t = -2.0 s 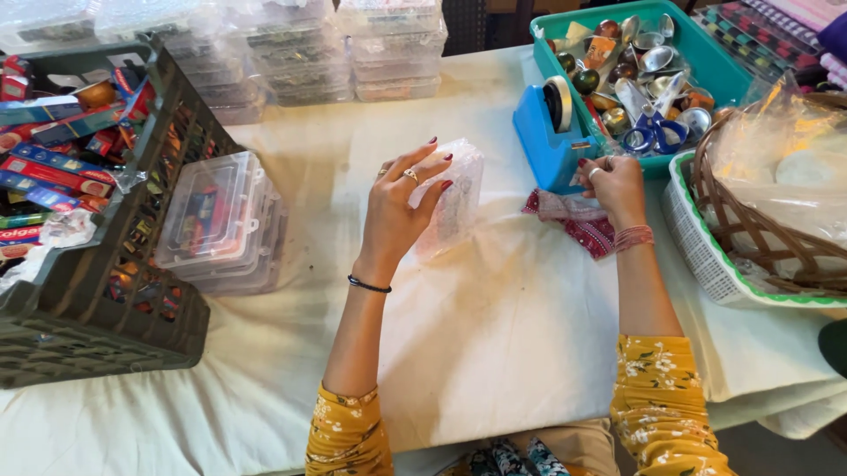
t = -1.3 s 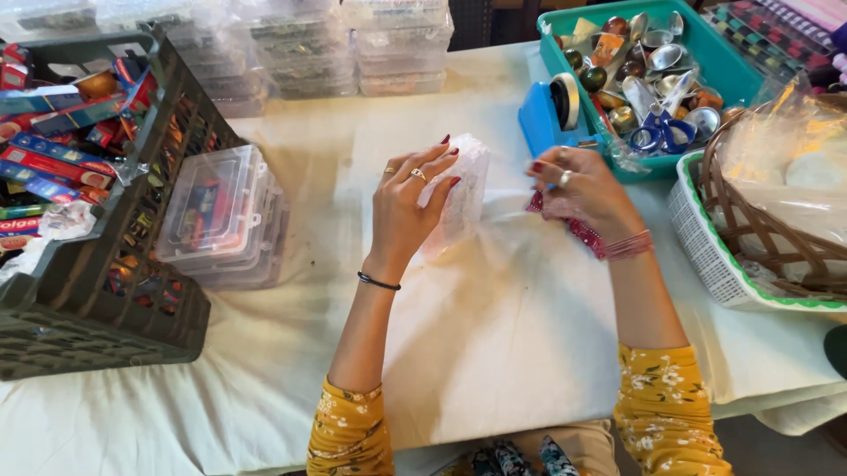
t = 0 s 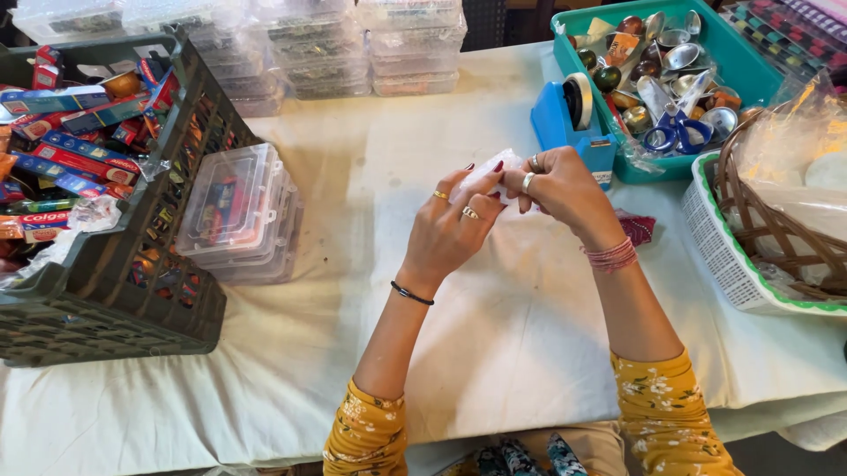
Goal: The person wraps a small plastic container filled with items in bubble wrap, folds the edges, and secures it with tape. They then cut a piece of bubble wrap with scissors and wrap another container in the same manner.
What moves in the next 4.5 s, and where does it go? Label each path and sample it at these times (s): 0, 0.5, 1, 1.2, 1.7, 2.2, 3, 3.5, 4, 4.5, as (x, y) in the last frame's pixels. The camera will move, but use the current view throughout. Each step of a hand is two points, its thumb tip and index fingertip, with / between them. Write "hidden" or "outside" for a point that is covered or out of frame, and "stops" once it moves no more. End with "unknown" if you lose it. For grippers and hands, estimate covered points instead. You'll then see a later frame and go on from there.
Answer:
bubble-wrapped plastic container: (495, 182) (461, 199) (467, 196) (464, 207) (468, 197) (441, 186) (445, 132) outside stops
clear plastic container with orange packet and toiletries: (230, 200) (230, 200) (230, 200) (230, 200) (230, 200) (230, 200) (230, 200) (230, 200) (230, 200) (197, 185)
left hand: (498, 201)/(487, 202) (458, 188)/(443, 181) (498, 214)/(500, 193) (529, 249)/(514, 203) (421, 198)/(424, 198) (396, 186)/(409, 198) (419, 260)/(396, 211) (423, 300)/(406, 252) (417, 291)/(402, 248) (248, 223)/(206, 193)
right hand: (506, 173)/(514, 194) (475, 194)/(494, 228) (535, 162)/(500, 172) (513, 186)/(505, 173) (514, 185)/(505, 177) (469, 223)/(470, 178) (477, 175)/(484, 136) (452, 20)/outside (458, 56)/outside (441, 216)/(406, 193)

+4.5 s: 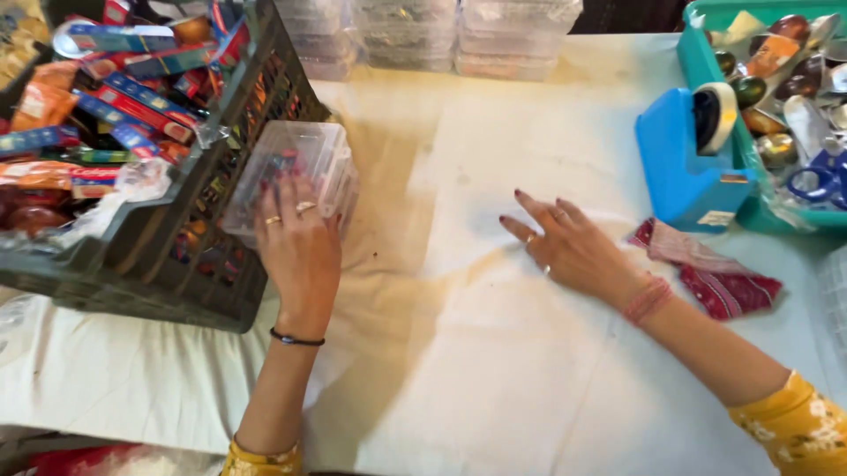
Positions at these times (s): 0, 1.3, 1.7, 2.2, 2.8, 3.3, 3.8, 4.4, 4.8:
clear plastic container with orange packet and toiletries: (288, 178) (541, 322) (542, 335) (635, 454) stops
bubble wrap sheet: hidden outside outside (475, 316) (623, 197) (619, 199) (711, 177) (529, 214) (520, 206)
left hand: (329, 212)/(294, 173) outside (239, 361)/(251, 351) (576, 439)/(574, 350) outside/(212, 460) outside/(248, 440) (616, 290)/(622, 167) (492, 196)/(573, 193) (404, 148)/(423, 151)
right hand: (536, 245)/(504, 211) (560, 315)/(560, 272) (557, 315)/(560, 271) (608, 298)/(597, 289) (665, 256)/(732, 242) (661, 251)/(719, 227) (835, 201)/(818, 174) (618, 230)/(591, 194) (657, 203)/(654, 209)

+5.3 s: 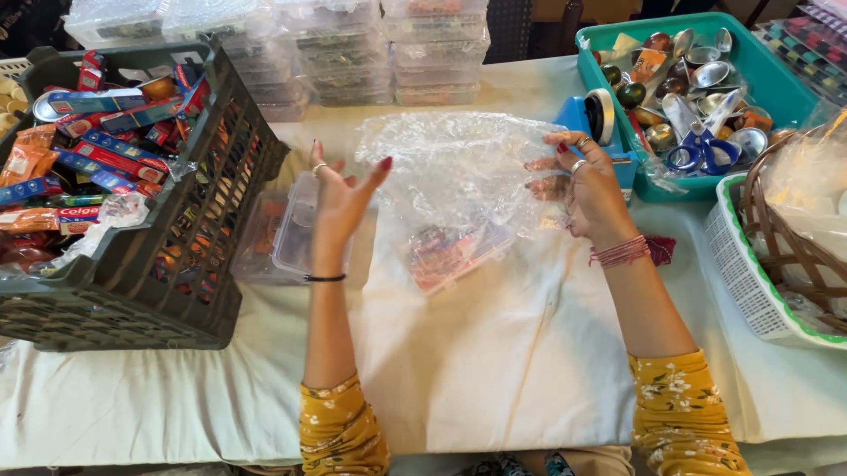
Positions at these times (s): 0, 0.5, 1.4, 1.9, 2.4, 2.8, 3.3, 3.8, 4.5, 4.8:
clear plastic container with toothpaste and dark items: (299, 225) (299, 225) (299, 225) (299, 225) (299, 225) (299, 225) (299, 225) (289, 219) (277, 225) (277, 225)
bubble wrap sheet: (463, 172) (473, 158) (417, 168) (421, 161) (389, 156) (430, 142) (457, 200) (465, 151) (503, 180) (522, 186)
left hand: (383, 164)/(317, 142) (479, 185)/(494, 142) (284, 141)/(307, 136) (272, 136)/(278, 145) (285, 171)/(238, 127) (266, 166)/(225, 150) (294, 169)/(269, 169) (267, 215)/(255, 207) (423, 198)/(439, 179) (443, 216)/(451, 182)
right hand: (559, 149)/(552, 142) (561, 142)/(537, 126) (575, 169)/(567, 170) (586, 149)/(578, 156) (594, 203)/(592, 191) (651, 140)/(648, 133) (594, 168)/(601, 158) (558, 193)/(552, 178) (560, 151)/(589, 109) (490, 266)/(458, 247)

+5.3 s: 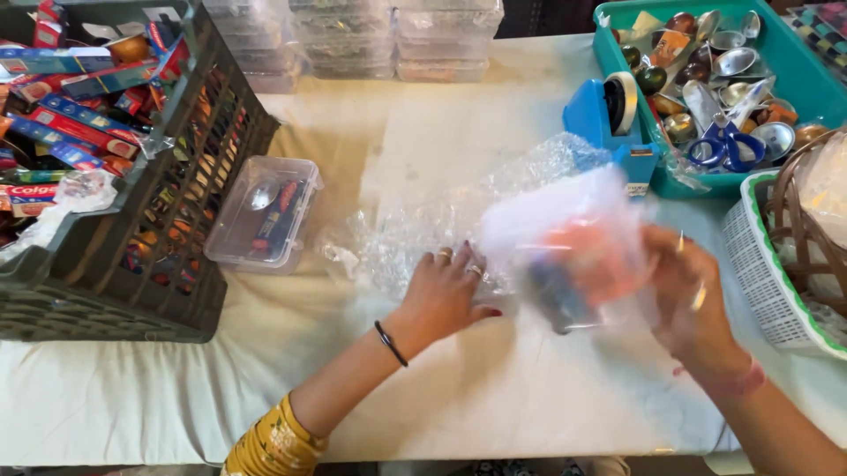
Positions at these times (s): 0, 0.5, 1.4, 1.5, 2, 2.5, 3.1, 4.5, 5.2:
clear plastic container with orange packet and toiletries: (569, 254) (526, 226) (521, 184) (524, 178) (530, 169) (474, 209) (458, 216) (463, 254) (460, 250)
bubble wrap sheet: (450, 231) (453, 256) (457, 226) (458, 229) (465, 229) (443, 228) (436, 218) (451, 249) (452, 256)
left hand: (495, 314)/(477, 259) (428, 222)/(415, 205) (435, 252)/(446, 243) (431, 235)/(444, 235) (464, 262)/(439, 201) (373, 250)/(332, 276) (334, 261)/(334, 260) (449, 343)/(403, 235) (422, 319)/(400, 256)
right hand: (670, 261)/(633, 254) (555, 213)/(539, 215) (549, 169)/(531, 168) (552, 166)/(533, 166) (556, 165)/(551, 163) (496, 194)/(506, 202) (558, 242)/(551, 220) (474, 314)/(470, 260) (474, 323)/(487, 259)

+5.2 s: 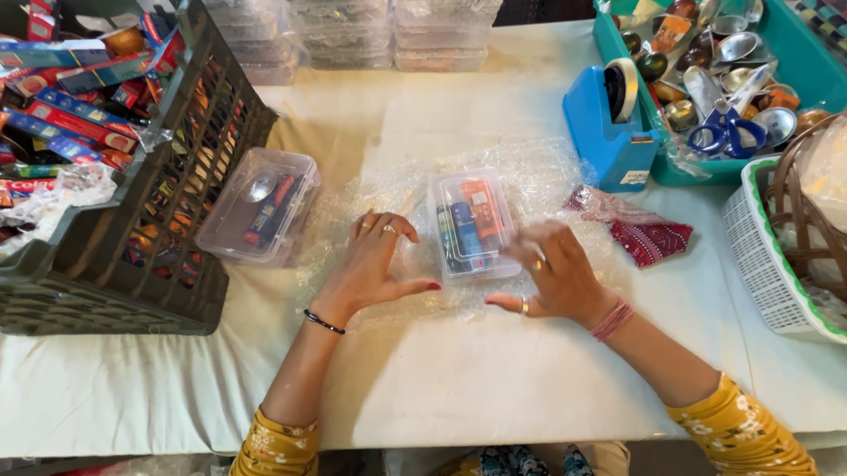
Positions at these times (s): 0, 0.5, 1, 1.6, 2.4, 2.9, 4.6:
clear plastic container with orange packet and toiletries: (472, 225) (472, 225) (470, 212) (472, 209) (467, 214) (491, 195) (481, 202)
bubble wrap sheet: (463, 231) (466, 228) (460, 222) (457, 218) (442, 207) (448, 228) (475, 217)
blue-handled scissors: (728, 124) (728, 124) (728, 124) (728, 124) (728, 124) (728, 124) (772, 134)
left hand: (435, 291)/(413, 231) (468, 288)/(458, 279) (454, 272)/(447, 267) (458, 269)/(461, 244) (393, 235)/(337, 204) (344, 232)/(330, 233) (409, 273)/(353, 242)
right hand: (488, 292)/(501, 229) (494, 281)/(493, 270) (511, 252)/(510, 243) (548, 256)/(540, 227) (502, 270)/(469, 234) (544, 252)/(509, 213) (772, 217)/(756, 233)

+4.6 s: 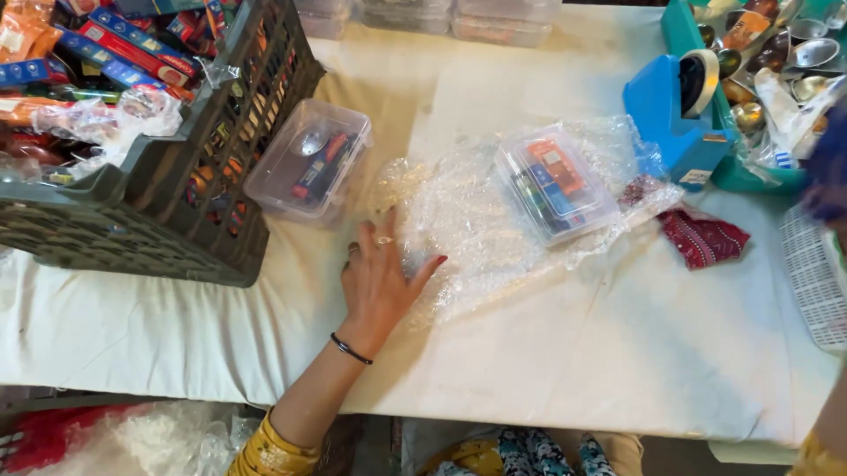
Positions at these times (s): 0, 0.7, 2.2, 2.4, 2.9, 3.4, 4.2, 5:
bubble wrap sheet: (510, 212) (504, 210) (520, 209) (523, 211) (522, 213) (519, 213) (523, 207) (545, 206)
blue-handled scissors: (828, 165) (538, 382) (491, 324) (490, 317) (488, 311) (479, 288) (460, 247) (461, 268)
left hand: (438, 260)/(385, 221) (412, 245)/(405, 240) (452, 295)/(440, 251) (452, 300)/(441, 255) (452, 307)/(425, 243) (448, 316)/(415, 242) (446, 339)/(452, 259) (416, 207)/(401, 198)
right hand: (810, 249)/(787, 264) (567, 413)/(541, 437) (504, 340)/(499, 373) (505, 329)/(496, 369) (498, 320)/(494, 360) (487, 293)/(494, 327) (461, 244)/(468, 283) (458, 282)/(472, 308)

